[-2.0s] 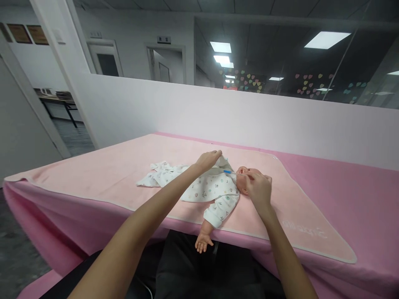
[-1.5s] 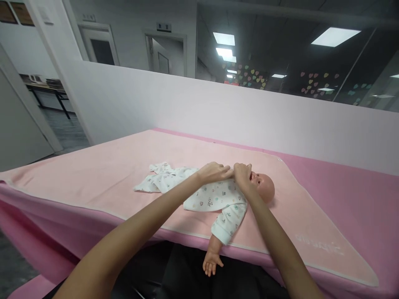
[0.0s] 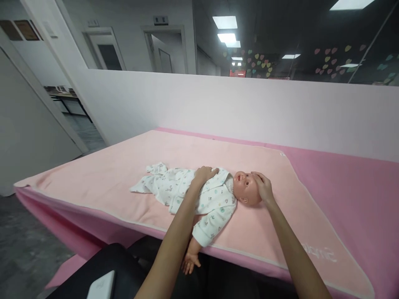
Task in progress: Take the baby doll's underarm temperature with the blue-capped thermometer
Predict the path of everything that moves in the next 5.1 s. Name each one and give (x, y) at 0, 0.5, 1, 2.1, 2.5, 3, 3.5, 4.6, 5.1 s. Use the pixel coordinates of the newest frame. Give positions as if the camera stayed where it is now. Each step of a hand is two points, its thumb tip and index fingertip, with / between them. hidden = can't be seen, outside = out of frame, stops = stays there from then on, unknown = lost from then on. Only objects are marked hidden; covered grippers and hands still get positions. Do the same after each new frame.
left hand: (218, 169)/(212, 175) (217, 172)/(210, 173) (217, 171)/(210, 172) (217, 170)/(210, 172) (217, 170)/(210, 171) (217, 170)/(210, 172) (217, 170)/(210, 172) (225, 190)/(225, 184) (216, 166)/(216, 174)
right hand: (253, 175)/(251, 175) (257, 175)/(252, 175) (261, 176)/(266, 168) (258, 176)/(252, 177) (258, 176)/(253, 176) (258, 176)/(253, 177) (258, 176)/(253, 176) (258, 176)/(253, 177) (222, 176)/(221, 181)

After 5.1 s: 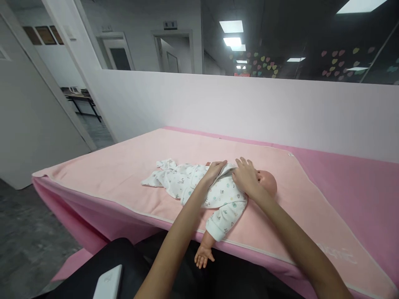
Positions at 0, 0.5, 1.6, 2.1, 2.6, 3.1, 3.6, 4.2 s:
blue-capped thermometer: hidden hidden (258, 220) (271, 224) stops
left hand: (228, 161)/(227, 169) (227, 161)/(228, 169) (231, 169)/(230, 171) (229, 171)/(231, 171) (231, 175)/(233, 176) (233, 178)/(234, 177) (234, 183)/(237, 177) (233, 176)/(235, 172)

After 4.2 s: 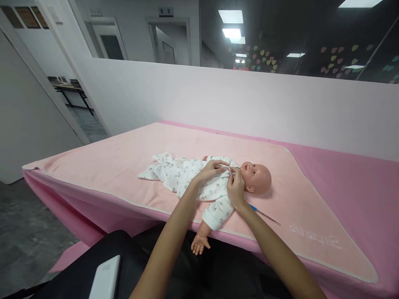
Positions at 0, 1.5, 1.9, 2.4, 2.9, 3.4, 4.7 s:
left hand: (228, 169)/(231, 166) (227, 174)/(229, 171) (217, 174)/(219, 173) (206, 174)/(211, 171) (209, 178)/(214, 175) (212, 177)/(214, 175) (212, 176)/(213, 172)
right hand: (232, 173)/(229, 169) (231, 173)/(227, 169) (224, 178)/(218, 179) (216, 177)/(214, 175) (216, 176)/(213, 176) (217, 176)/(213, 177) (218, 175)/(214, 174)

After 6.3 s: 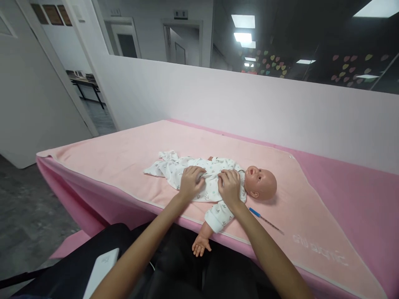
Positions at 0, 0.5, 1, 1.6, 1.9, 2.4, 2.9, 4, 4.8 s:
left hand: (204, 178)/(207, 175) (204, 178)/(206, 175) (206, 180)/(209, 178) (207, 180)/(210, 178) (207, 180)/(208, 179) (207, 180)/(207, 181) (205, 182)/(209, 180) (202, 181)/(205, 183) (207, 182)/(210, 180)
right hand: (221, 177)/(217, 177) (207, 180)/(209, 177) (211, 179)/(209, 180) (212, 178)/(209, 178) (213, 177)/(209, 178) (214, 178)/(211, 177) (214, 177)/(211, 177) (213, 178)/(211, 179) (217, 184)/(217, 172)

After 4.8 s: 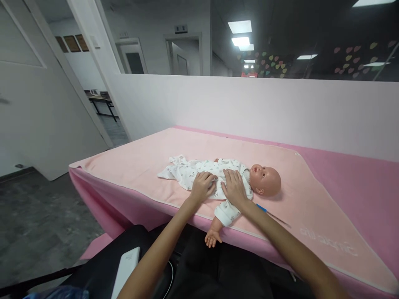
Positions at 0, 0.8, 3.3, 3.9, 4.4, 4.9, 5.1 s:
blue-capped thermometer: (273, 216) (279, 208) hidden hidden (263, 215) (258, 203) (258, 203)
left hand: (213, 182)/(215, 180) (208, 173)/(208, 176) (205, 173)/(207, 174) (240, 173)/(241, 172) (237, 176)/(239, 175) (236, 177)/(238, 176) (234, 173)/(236, 172)
right hand: (222, 183)/(221, 173) (282, 201)/(281, 205) unknown

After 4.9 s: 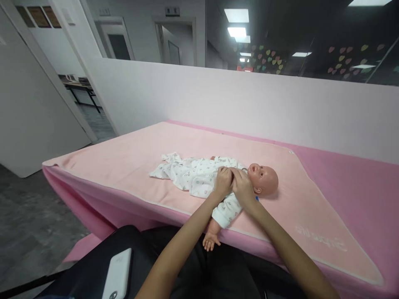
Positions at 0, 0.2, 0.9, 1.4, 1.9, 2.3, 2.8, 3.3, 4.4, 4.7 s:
left hand: (234, 177)/(236, 177) (233, 173)/(235, 172) (234, 172)/(235, 172) (233, 174)/(234, 174) (229, 171)/(231, 173) (218, 169)/(220, 170) (221, 174)/(222, 175) (223, 177)/(225, 175) stops
right hand: (238, 180)/(228, 173) (235, 173)/(228, 167) (238, 174)/(234, 166) (237, 173)/(235, 166) (238, 173)/(234, 170) (239, 175)/(234, 173) (231, 179)/(226, 177) stops

